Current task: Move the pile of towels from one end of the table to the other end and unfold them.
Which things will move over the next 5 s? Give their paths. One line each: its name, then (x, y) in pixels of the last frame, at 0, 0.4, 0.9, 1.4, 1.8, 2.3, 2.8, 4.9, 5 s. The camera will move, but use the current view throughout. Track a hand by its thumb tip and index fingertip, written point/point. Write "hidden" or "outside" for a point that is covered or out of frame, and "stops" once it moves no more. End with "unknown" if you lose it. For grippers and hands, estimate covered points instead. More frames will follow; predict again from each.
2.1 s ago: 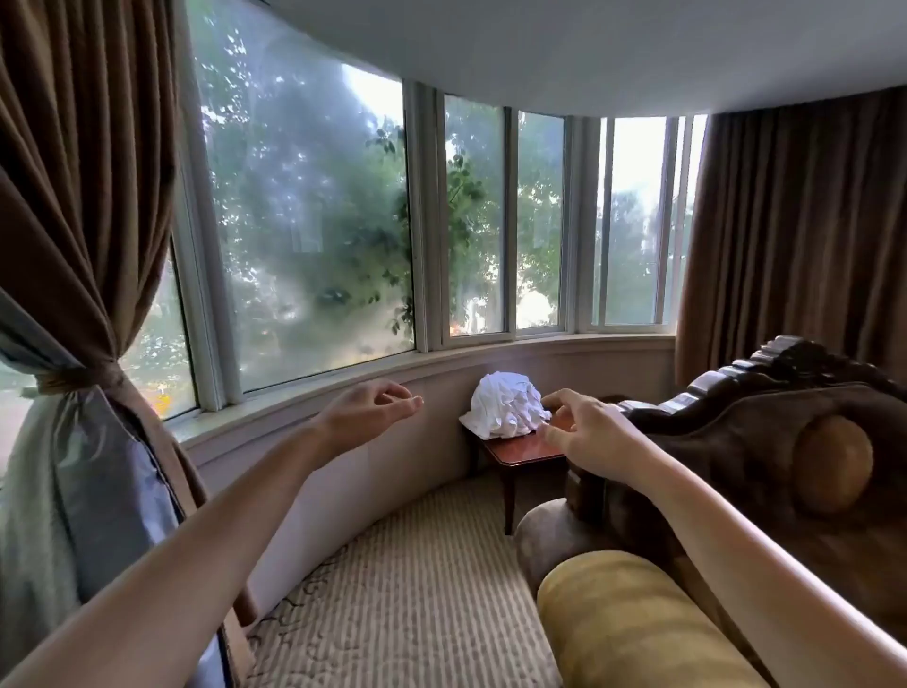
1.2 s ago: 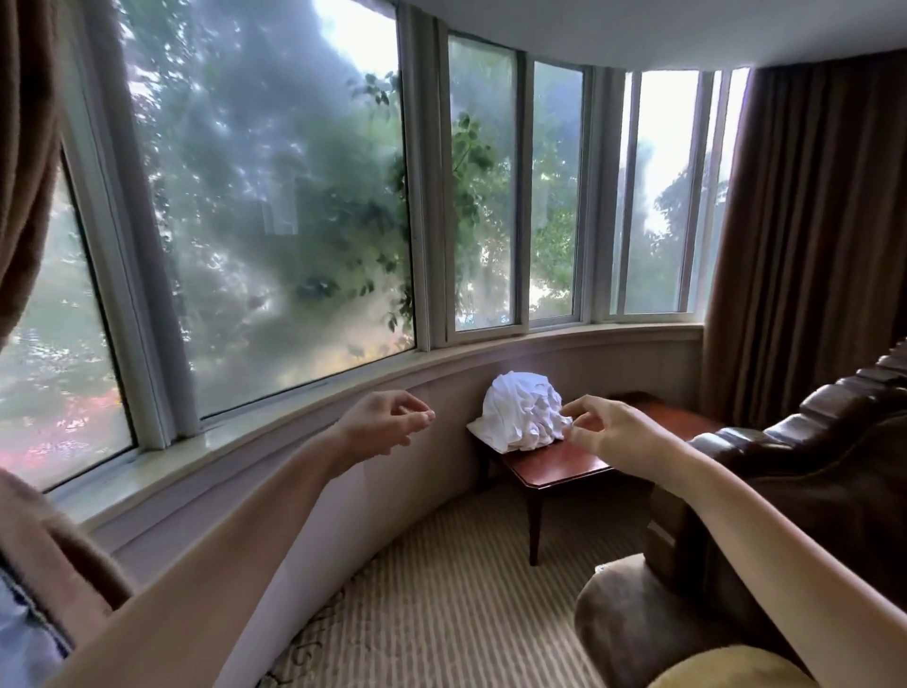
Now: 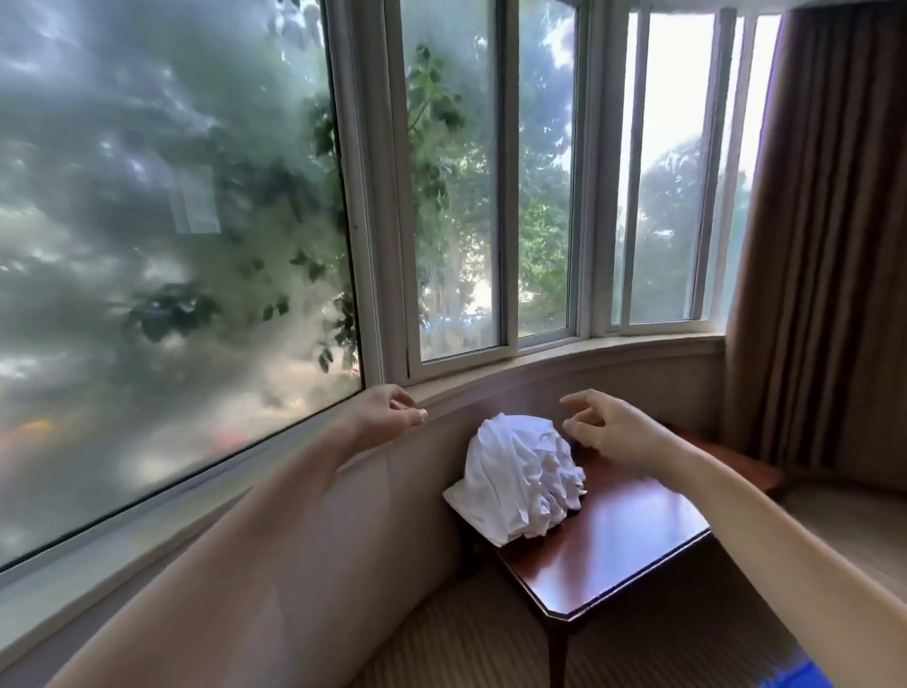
left hand: (425, 412)/(414, 406) (459, 375)/(452, 372) (540, 366)/(535, 366) (578, 367)/(574, 368) (549, 357)/(546, 359) (532, 364)/(530, 368) (523, 363)/(524, 365) unknown
right hand: (560, 426)/(556, 407) (545, 374)/(542, 363) (612, 366)/(609, 362) (635, 379)/(632, 377) (610, 365)/(607, 360) (582, 363)/(579, 361) (569, 356)/(562, 356) unknown

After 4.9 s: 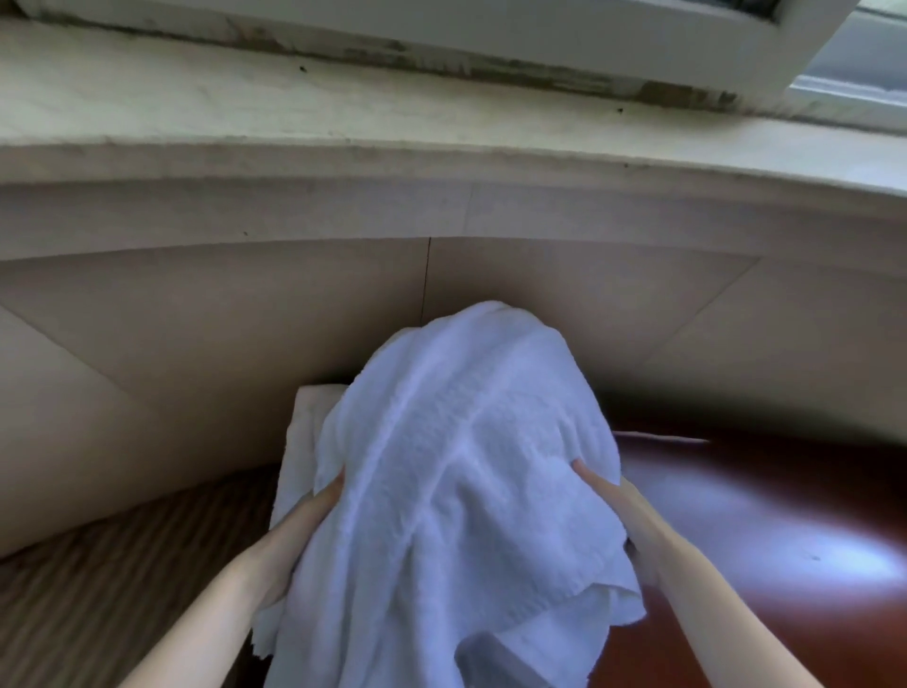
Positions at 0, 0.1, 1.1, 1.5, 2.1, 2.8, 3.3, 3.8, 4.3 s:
bunch of crumpled white towels: hidden hidden (411, 475) (411, 475) (411, 475) (411, 475) (491, 485) (640, 489) (831, 556)

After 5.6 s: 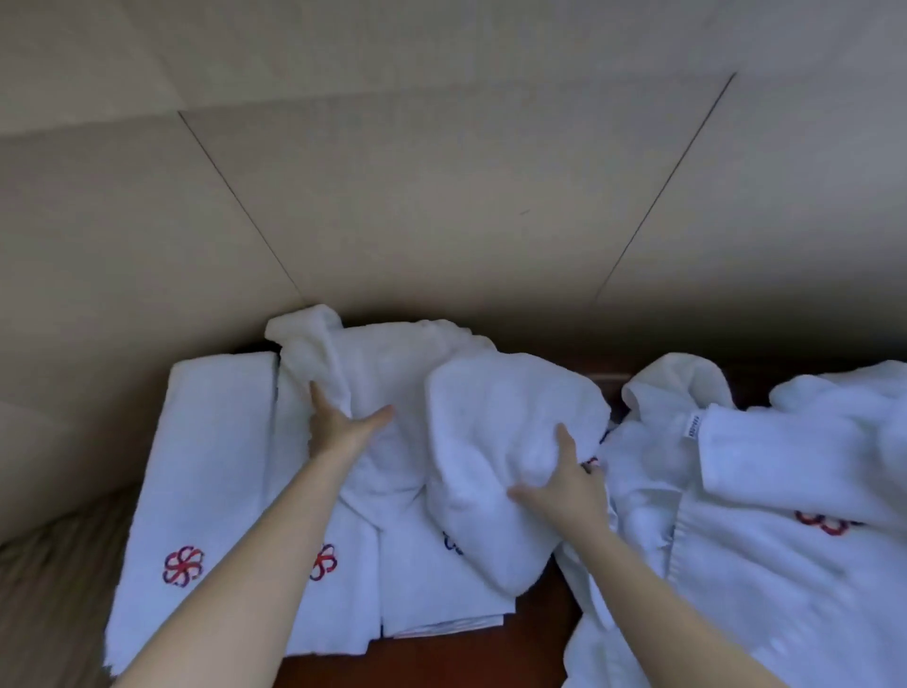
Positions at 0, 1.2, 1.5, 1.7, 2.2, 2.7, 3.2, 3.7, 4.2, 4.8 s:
small bunch of white towels: (446, 426) hidden outside outside outside outside hidden hidden hidden hidden

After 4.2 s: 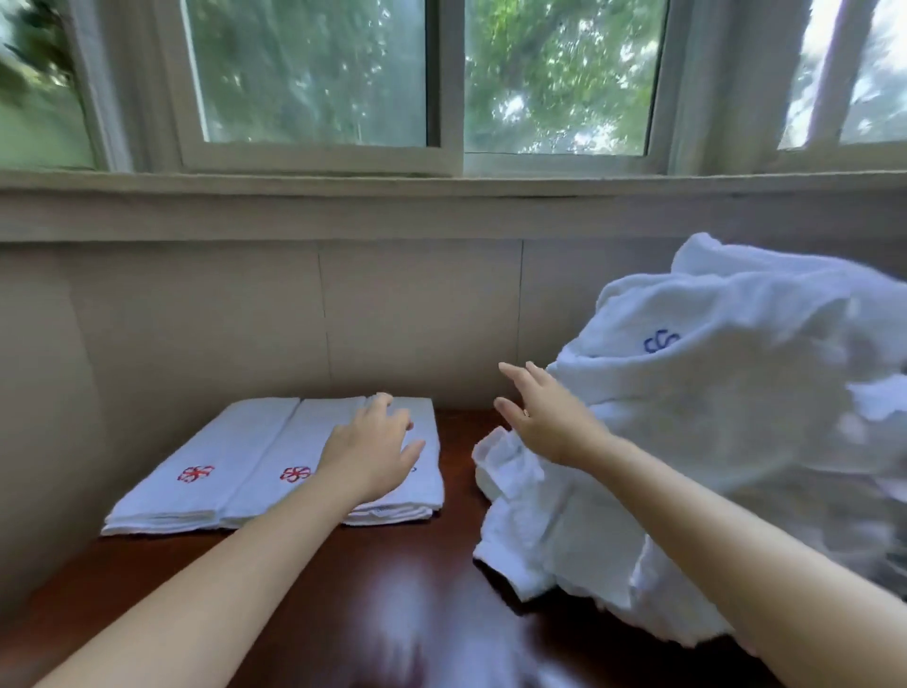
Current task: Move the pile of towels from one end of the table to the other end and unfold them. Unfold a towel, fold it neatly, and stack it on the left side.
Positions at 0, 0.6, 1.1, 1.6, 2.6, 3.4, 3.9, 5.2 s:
white towel with blue flower logo: hidden (703, 381) (708, 397) (521, 521) (312, 651) outside outside outside
left hand: (420, 433)/(409, 421) (699, 385)/(663, 336) (649, 344)/(595, 353) (542, 490)/(476, 511) (284, 675)/(288, 598) (137, 674)/(157, 682) outside outside/(233, 675)
right hand: (497, 395)/(503, 359) (808, 336)/(798, 276) (896, 304)/(887, 285) (588, 541)/(565, 425) (459, 646)/(445, 607) (425, 642)/(425, 611) (435, 563)/(422, 562) (460, 673)/(468, 631)

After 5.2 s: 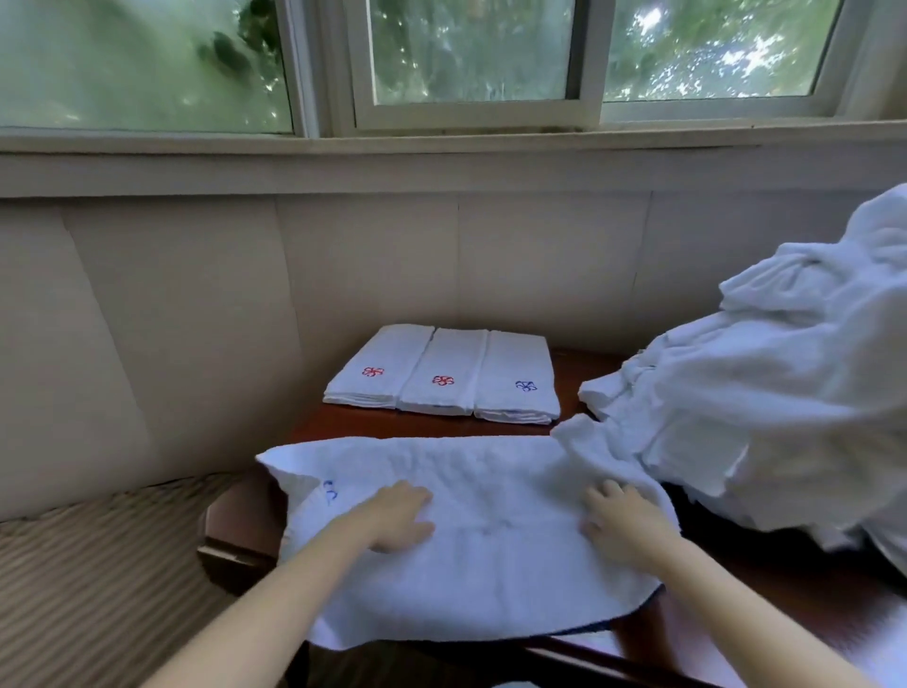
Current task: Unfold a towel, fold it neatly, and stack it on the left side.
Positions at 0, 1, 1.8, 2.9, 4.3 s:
large pile of white towels: (787, 390) (833, 363) (851, 361) stops
white towel with blue flower logo: (475, 532) (547, 501) (579, 564) (569, 537) (580, 580)
left hand: (431, 522)/(428, 490) (727, 481)/(686, 430) (531, 502)/(517, 465) (499, 465)/(473, 431) (560, 486)/(547, 460)
right hand: (580, 515)/(584, 495) (713, 424)/(755, 382) (786, 512)/(799, 514) (674, 513)/(674, 483) (803, 562)/(791, 545)

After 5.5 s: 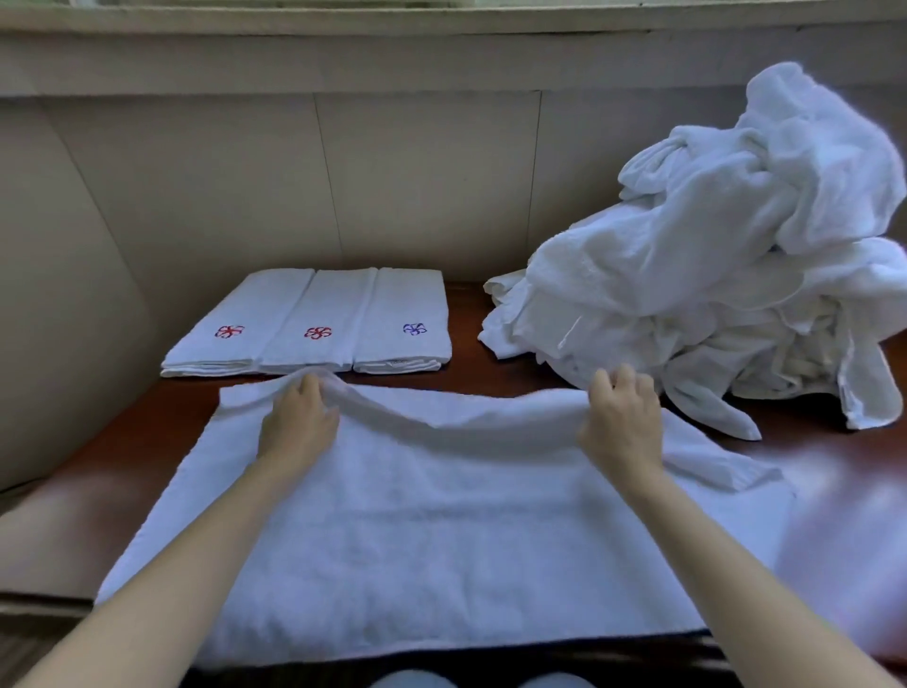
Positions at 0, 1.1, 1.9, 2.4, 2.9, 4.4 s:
white towel with blue flower logo: (446, 511) (516, 545) (462, 523) (420, 511) (440, 525) (432, 514)
left hand: (330, 405)/(316, 395) (630, 421)/(634, 417) (352, 437)/(360, 410) (226, 418)/(259, 389) (186, 505)/(199, 480) (546, 432)/(535, 407)
right hand: (614, 425)/(606, 406) (766, 472)/(742, 462) (501, 459)/(490, 429) (506, 428)/(491, 421) (500, 484)/(487, 480) (746, 454)/(751, 450)

